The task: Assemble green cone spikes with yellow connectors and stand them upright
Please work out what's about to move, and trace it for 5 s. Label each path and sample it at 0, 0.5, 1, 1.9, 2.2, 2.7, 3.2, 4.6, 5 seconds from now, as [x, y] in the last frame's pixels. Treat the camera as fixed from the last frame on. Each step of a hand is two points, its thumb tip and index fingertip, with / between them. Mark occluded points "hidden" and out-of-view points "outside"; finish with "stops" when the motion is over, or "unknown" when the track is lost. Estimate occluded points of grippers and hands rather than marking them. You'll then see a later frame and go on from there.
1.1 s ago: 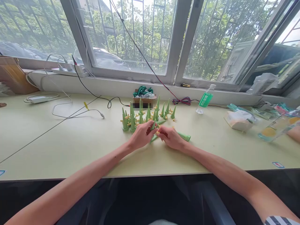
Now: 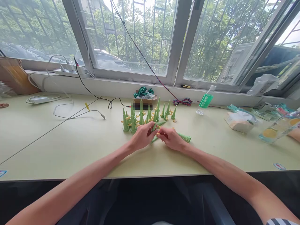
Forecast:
green cone spike: [154, 128] [155, 128] [155, 128] [153, 127] [153, 127] [153, 127] [154, 127] [154, 127] [149, 121]
left hand: [157, 130]/[154, 131] [158, 132]/[156, 132] [158, 131]/[156, 132] [157, 129]/[154, 131] [157, 128]/[154, 132] [157, 129]/[154, 132] [158, 132]/[156, 132] [157, 129]/[154, 132] [153, 125]/[149, 129]
right hand: [158, 135]/[161, 138] [158, 135]/[163, 140] [159, 135]/[162, 140] [158, 135]/[163, 139] [158, 135]/[164, 139] [158, 135]/[164, 139] [159, 134]/[163, 139] [158, 133]/[165, 138] [165, 128]/[167, 130]

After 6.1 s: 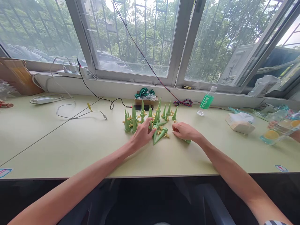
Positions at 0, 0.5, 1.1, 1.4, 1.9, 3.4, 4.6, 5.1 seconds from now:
green cone spike: [187, 141] [181, 138] [164, 138] [162, 138] [162, 135] [160, 135] [157, 128] [157, 128]
yellow connector: hidden hidden hidden hidden [175, 130] [175, 129] [163, 125] [162, 127]
left hand: [155, 129]/[154, 122] [157, 130]/[157, 130] [162, 138]/[162, 138] [163, 140]/[159, 142] [162, 141]/[157, 143] [163, 139]/[157, 141] [160, 131]/[159, 132] [160, 132]/[159, 132]
right hand: [175, 132]/[176, 133] [172, 127]/[172, 129] [166, 128]/[166, 128] [166, 128]/[166, 129] [176, 120]/[174, 120] [174, 128]/[173, 129] [165, 126]/[163, 126] [165, 127]/[162, 127]

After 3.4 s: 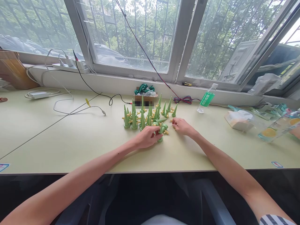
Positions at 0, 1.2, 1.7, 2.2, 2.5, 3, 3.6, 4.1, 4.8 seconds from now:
green cone spike: [160, 132] [157, 124] [157, 124] [158, 125] [158, 126] [158, 127] [159, 127] [158, 127] [157, 125]
yellow connector: [174, 126] [163, 122] [162, 124] stops
left hand: [163, 135]/[156, 138] [160, 128]/[159, 128] [160, 128]/[159, 129] [160, 128]/[160, 129] [160, 129]/[160, 128] [161, 130]/[161, 129] [160, 131]/[162, 129] [160, 132]/[162, 130] [158, 129]/[160, 129]
right hand: [174, 125]/[173, 126] [165, 123]/[163, 123] [165, 124]/[162, 124] [165, 124]/[162, 125] [165, 123]/[163, 124] [165, 123]/[164, 127] [164, 123]/[164, 126] [164, 123]/[163, 127] [163, 127]/[160, 125]

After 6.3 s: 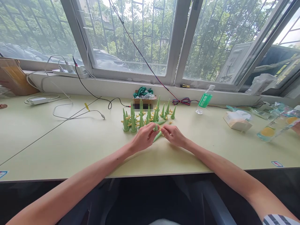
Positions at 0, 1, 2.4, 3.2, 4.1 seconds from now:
right hand: [161, 129]/[166, 135] [159, 133]/[160, 129] [161, 128]/[165, 134] [161, 129]/[163, 133] [160, 130]/[162, 134]

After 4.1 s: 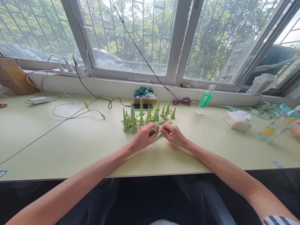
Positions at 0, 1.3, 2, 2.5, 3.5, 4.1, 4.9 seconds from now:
right hand: [160, 130]/[162, 134] [161, 129]/[163, 135] [162, 127]/[168, 139] [160, 131]/[165, 137] [161, 129]/[165, 138] [161, 128]/[166, 136] [166, 123]/[168, 132]

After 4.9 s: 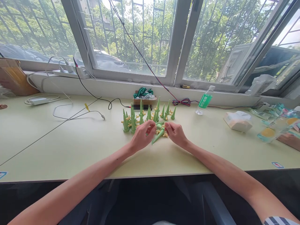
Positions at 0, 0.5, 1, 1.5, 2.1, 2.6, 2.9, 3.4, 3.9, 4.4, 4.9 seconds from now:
green cone spike: [159, 126] [159, 131] [159, 133] [160, 127] [158, 130] [159, 133] [159, 131] [158, 130] [159, 131] [161, 128] [161, 133]
left hand: [157, 128]/[156, 131] [159, 129]/[155, 140] [160, 134]/[157, 138] [160, 133]/[156, 134] [157, 124]/[160, 140] [163, 136]/[158, 144] [162, 136]/[159, 140] [162, 136]/[161, 136] [162, 136]/[159, 137] [160, 130]/[157, 134] [161, 133]/[156, 140]

